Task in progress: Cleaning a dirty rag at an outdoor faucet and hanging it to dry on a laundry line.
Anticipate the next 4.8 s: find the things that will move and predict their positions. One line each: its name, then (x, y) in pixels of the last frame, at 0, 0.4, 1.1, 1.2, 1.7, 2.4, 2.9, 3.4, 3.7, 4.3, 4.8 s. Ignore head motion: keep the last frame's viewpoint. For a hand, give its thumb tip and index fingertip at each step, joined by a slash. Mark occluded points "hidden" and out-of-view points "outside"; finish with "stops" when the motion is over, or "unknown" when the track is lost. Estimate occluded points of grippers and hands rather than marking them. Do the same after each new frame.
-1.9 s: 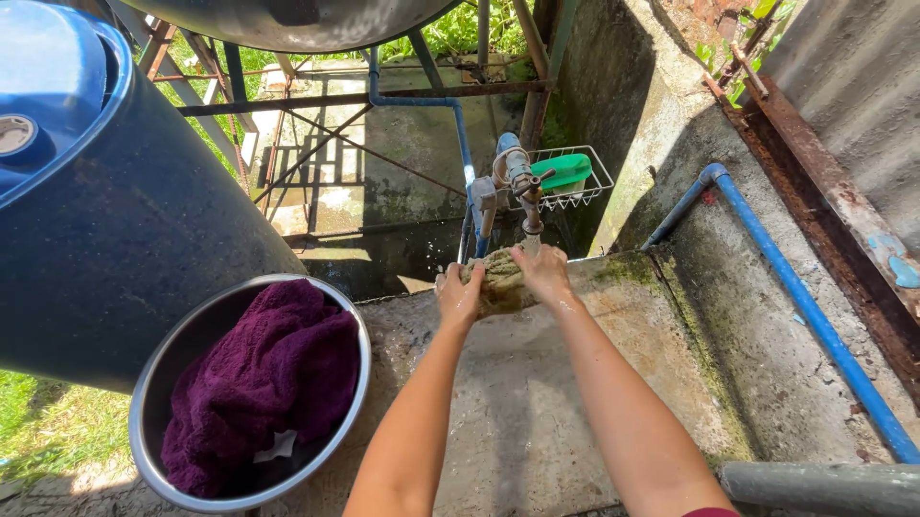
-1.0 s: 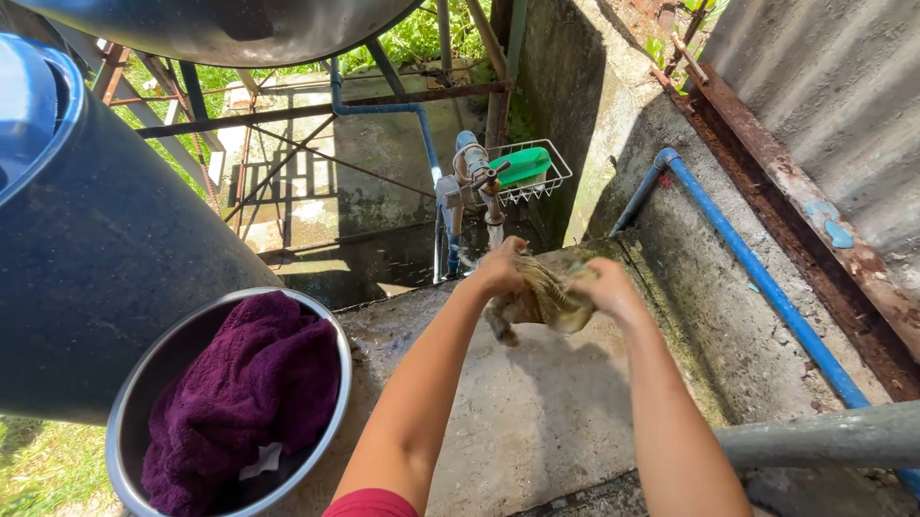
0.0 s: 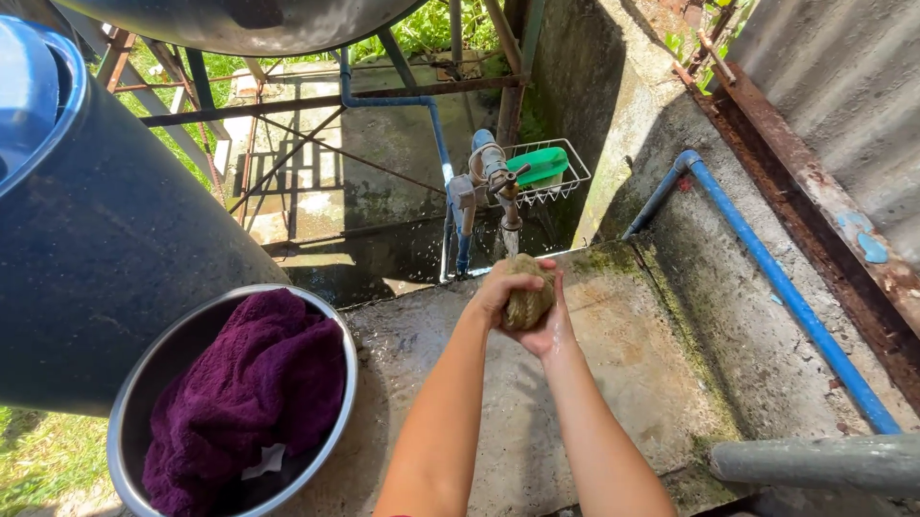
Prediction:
yellow-olive knitted rag: (526, 293) (500, 283) (525, 285) (525, 287) (521, 284) (522, 280) (515, 280) (520, 275) (510, 272) (475, 258) (441, 194)
left hand: (534, 274)/(536, 262) (485, 249)/(491, 255) (536, 277)/(519, 256) (536, 282)/(525, 257) (531, 264)/(515, 259) (537, 266)/(524, 257) (514, 249)/(503, 250) (512, 244)/(510, 245) (501, 237)/(499, 240) (478, 235)/(468, 233) (453, 165)/(467, 167)
right hand: (556, 270)/(514, 281) (513, 258)/(520, 260) (553, 277)/(531, 293) (555, 274)/(522, 285) (550, 276)/(529, 273) (499, 199)/(516, 174) (526, 198)/(504, 169) (526, 189)/(498, 174) (507, 171)/(509, 147) (496, 235)/(455, 250) (413, 233)/(416, 233)

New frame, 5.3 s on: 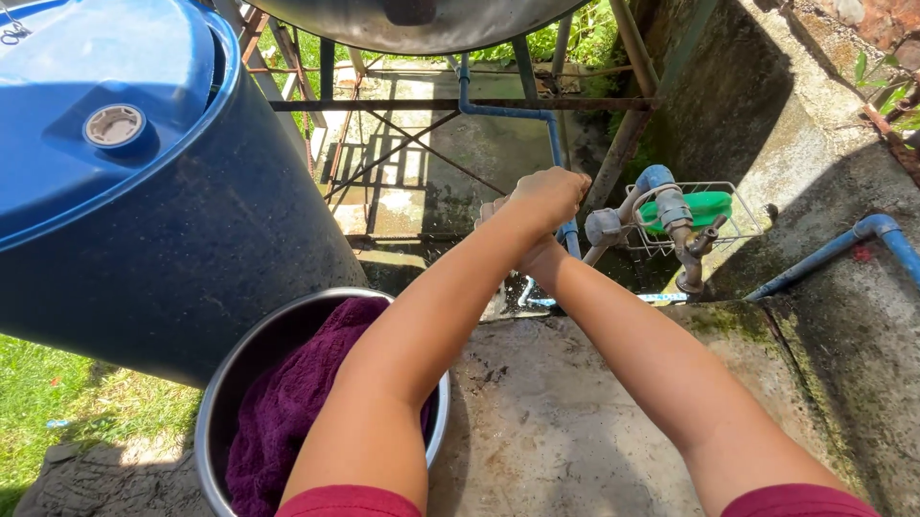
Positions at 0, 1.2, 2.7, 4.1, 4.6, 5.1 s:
yellow-olive knitted rag: hidden (547, 298) outside outside outside outside
left hand: (567, 207)/(579, 198) (523, 306)/(523, 287) outside outside outside outside
right hand: (490, 238)/(493, 233) (570, 279)/(573, 263) outside outside outside outside

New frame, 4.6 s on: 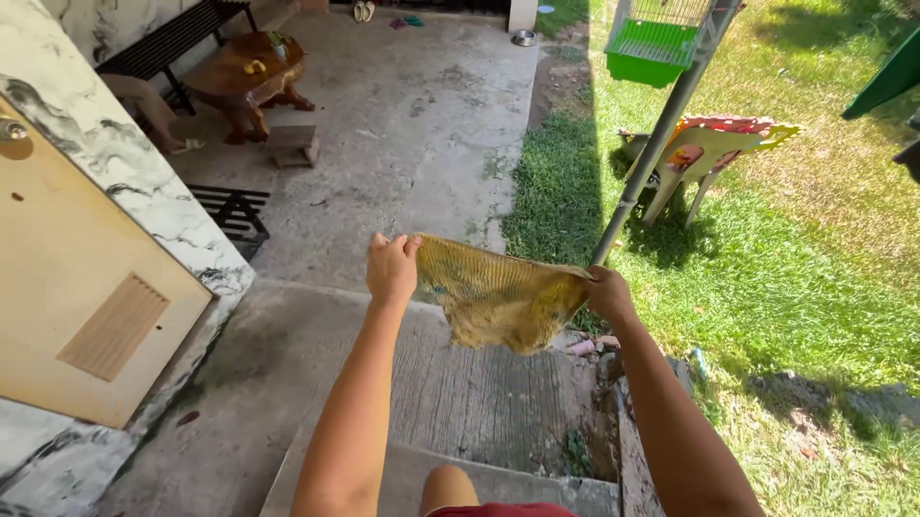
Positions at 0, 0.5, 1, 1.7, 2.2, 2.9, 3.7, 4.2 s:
yellow-olive knitted rag: (500, 294) (501, 252) (518, 235) (549, 225) (542, 284) (655, 321) (731, 327) (807, 301)
left hand: (414, 234)/(403, 243) (441, 214)/(471, 214) (498, 176)/(528, 188) (520, 190)/(533, 212) (553, 217)/(553, 220) (658, 239)/(668, 239) (720, 234)/(738, 223) (792, 233)/(815, 224)
right hand: (582, 279)/(581, 270) (565, 152)/(557, 158) (566, 245)/(540, 253) (590, 228)/(599, 218) (603, 321)/(615, 324) (730, 376)/(763, 376) (842, 398)/(849, 391) (909, 381)/outside

